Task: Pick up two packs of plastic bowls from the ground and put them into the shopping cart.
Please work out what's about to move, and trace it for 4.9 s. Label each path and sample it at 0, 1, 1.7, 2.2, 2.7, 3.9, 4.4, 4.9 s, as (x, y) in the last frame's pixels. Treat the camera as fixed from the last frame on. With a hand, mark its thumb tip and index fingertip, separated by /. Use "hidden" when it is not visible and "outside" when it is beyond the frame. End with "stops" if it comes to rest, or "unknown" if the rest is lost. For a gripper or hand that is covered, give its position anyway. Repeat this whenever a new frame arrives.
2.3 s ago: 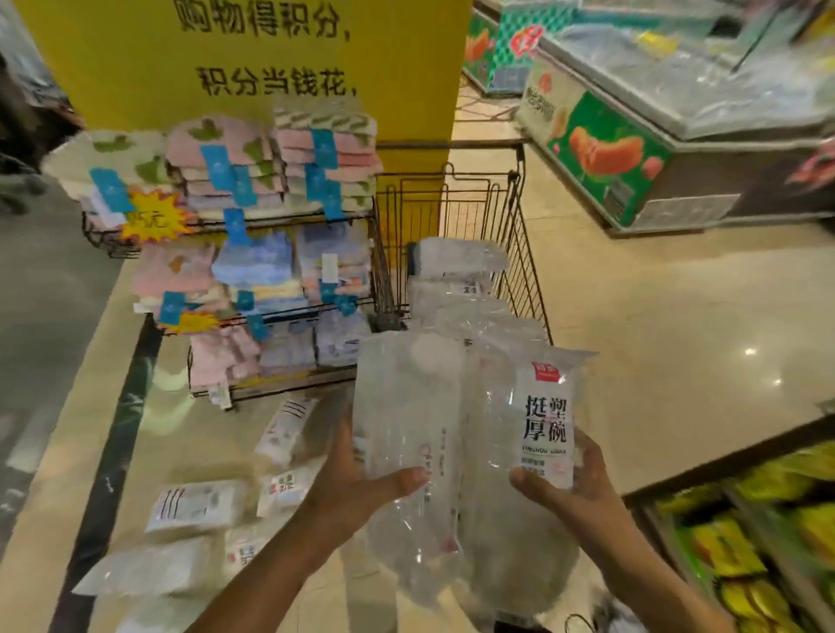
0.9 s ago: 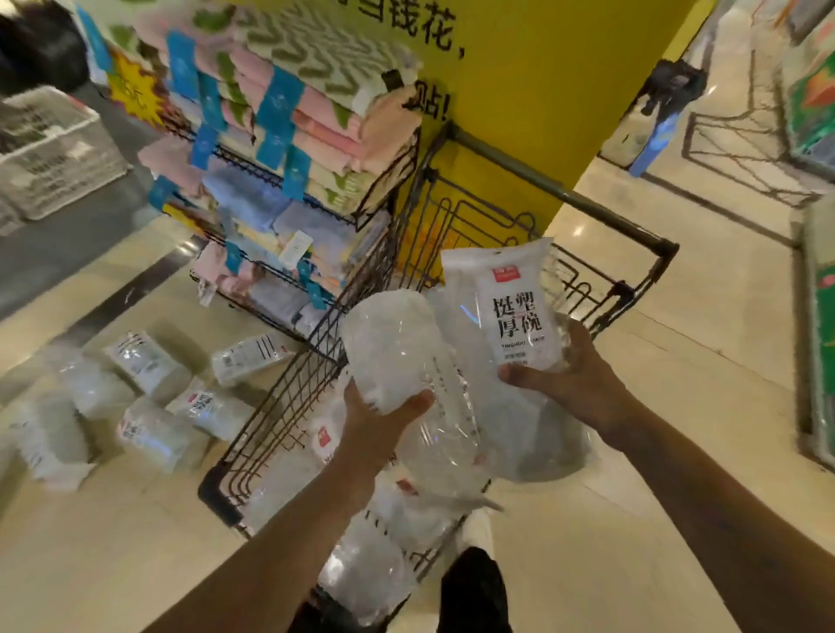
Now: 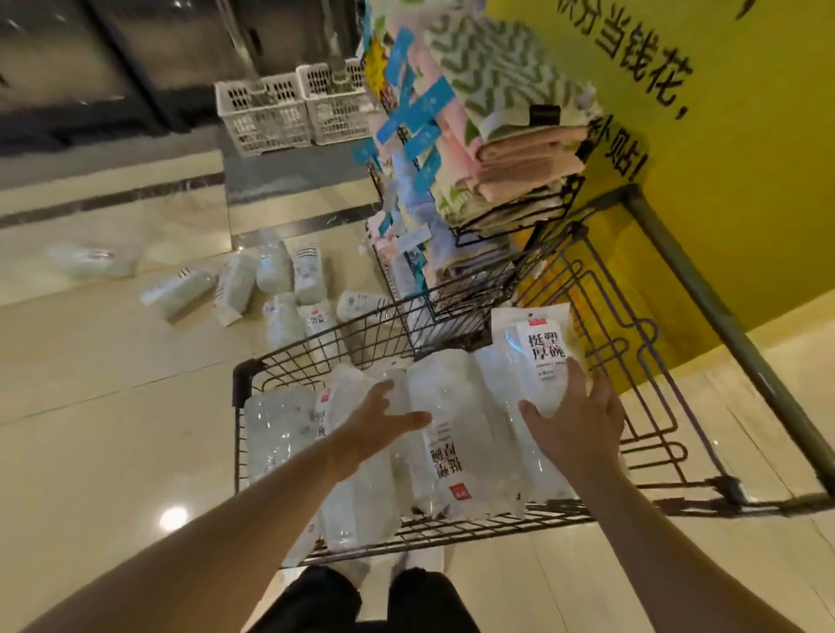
clear pack of plastic bowls: (459, 431) (415, 399) stops
clear pack of plastic bowls: (541, 392) hidden hidden hidden hidden hidden hidden (563, 396)
clear pack of plastic bowls: (94, 261) (94, 261) (94, 261) (94, 261) (94, 261) (96, 254) (28, 164) outside
clear pack of plastic bowls: (179, 290) (179, 290) (179, 290) (179, 290) (179, 290) (172, 283) (44, 156) outside
left hand: (434, 416)/(399, 383) outside outside outside outside (80, 257)/(86, 238) outside/(11, 146) outside
right hand: (523, 405)/(572, 367) (133, 486)/(126, 491) (23, 269)/(24, 277) (34, 219)/(33, 223) (2, 208)/(5, 210) (157, 282)/(185, 286) (22, 152)/(75, 164) outside

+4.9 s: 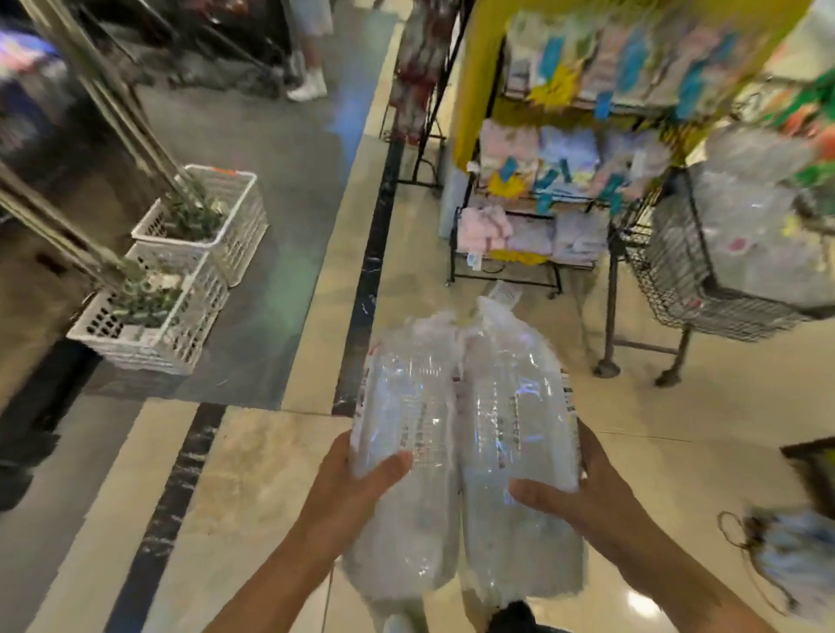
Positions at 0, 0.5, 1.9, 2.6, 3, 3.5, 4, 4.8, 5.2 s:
clear pack of plastic bowls: (407, 457) (654, 403) (780, 198) (762, 207) (757, 213) stops
clear pack of plastic bowls: (519, 450) (803, 465) outside (756, 179) stops
left hand: (411, 457)/(388, 444) (702, 401)/(680, 378) outside/(794, 177) outside/(792, 199) outside/(808, 206) outside outside (565, 389)/(563, 387) (446, 395)/(423, 413)
right hand: (511, 491)/(550, 408) outside outside (822, 159)/(794, 136) (826, 159)/(804, 143) outside outside (541, 315)/(534, 317) (439, 359)/(431, 346)

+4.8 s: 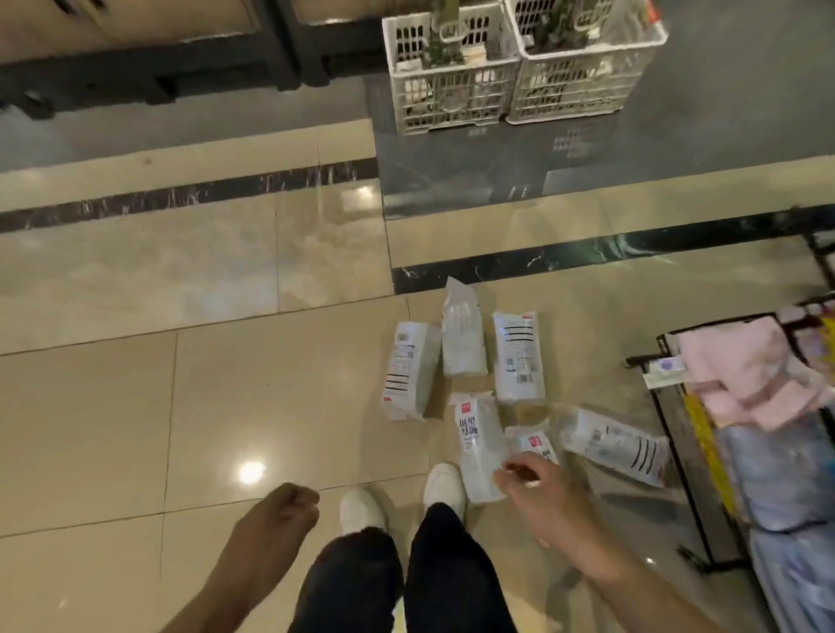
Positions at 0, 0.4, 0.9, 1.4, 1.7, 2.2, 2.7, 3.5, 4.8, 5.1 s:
clear pack of plastic bowls: (411, 369) (411, 369) (410, 366) (381, 313) (409, 275) outside hidden outside outside outside
clear pack of plastic bowls: (463, 329) (463, 329) (460, 333) (482, 301) (615, 311) hidden hidden hidden hidden hidden
left hand: (319, 515)/(326, 511) (413, 376)/(388, 354) (426, 366)/(390, 339) (399, 309)/(381, 271) (424, 267)/(429, 179) unknown
right hand: (495, 470)/(499, 461) (458, 353)/(481, 341) (445, 346)/(480, 320) (459, 332)/(518, 291) (559, 386)/(704, 293) unknown

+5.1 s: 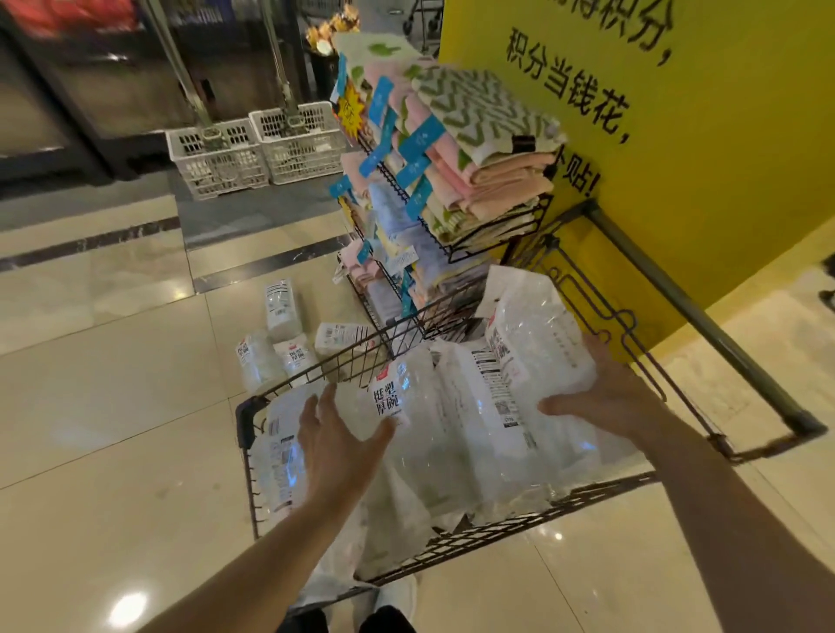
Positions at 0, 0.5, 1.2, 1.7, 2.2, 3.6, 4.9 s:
clear pack of plastic bowls: (545, 365) (565, 374) (581, 383) stops
clear pack of plastic bowls: (258, 362) (258, 362) (258, 362) (258, 362) (258, 362) (210, 324) (52, 435)
clear pack of plastic bowls: (298, 358) (298, 358) (298, 358) (298, 358) (298, 358) (280, 337) (149, 596)
left hand: (392, 418)/(329, 380) (419, 435)/(378, 389) (123, 521)/(130, 510) outside (17, 406)/(33, 400) (211, 337)/(210, 317) outside/(152, 394)
right hand: (531, 407)/(584, 329) (558, 383)/(606, 338) (287, 418)/(269, 415) (110, 466)/(97, 461) (158, 370)/(157, 369) (259, 338)/(304, 324) outside/(127, 610)

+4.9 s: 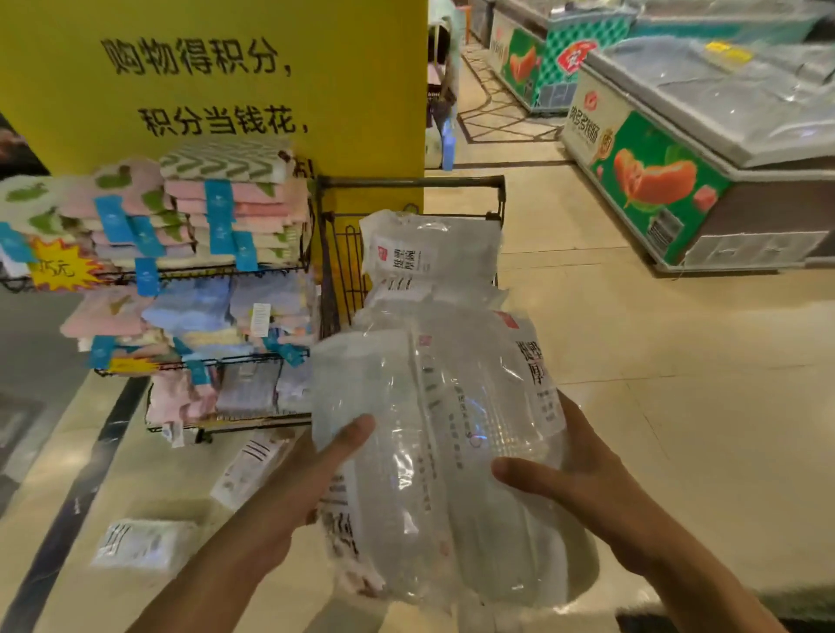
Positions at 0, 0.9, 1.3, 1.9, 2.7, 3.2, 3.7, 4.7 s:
clear pack of plastic bowls: (381, 463) (420, 370) (432, 362) (435, 362) (426, 364) stops
clear pack of plastic bowls: (502, 450) (436, 279) (429, 284) (441, 282) (396, 285) stops
left hand: (357, 434)/(363, 418) (392, 325)/(396, 361) (410, 323)/(419, 361) (429, 339)/(389, 369) (368, 532)/(336, 525) outside outside (156, 519)/(106, 560)
right hand: (499, 471)/(526, 378) (443, 297)/(424, 246) (437, 293)/(418, 247) (443, 285)/(418, 249) (420, 333)/(400, 321) (314, 591)/(298, 601) (149, 523)/(142, 522) (242, 491)/(212, 471)

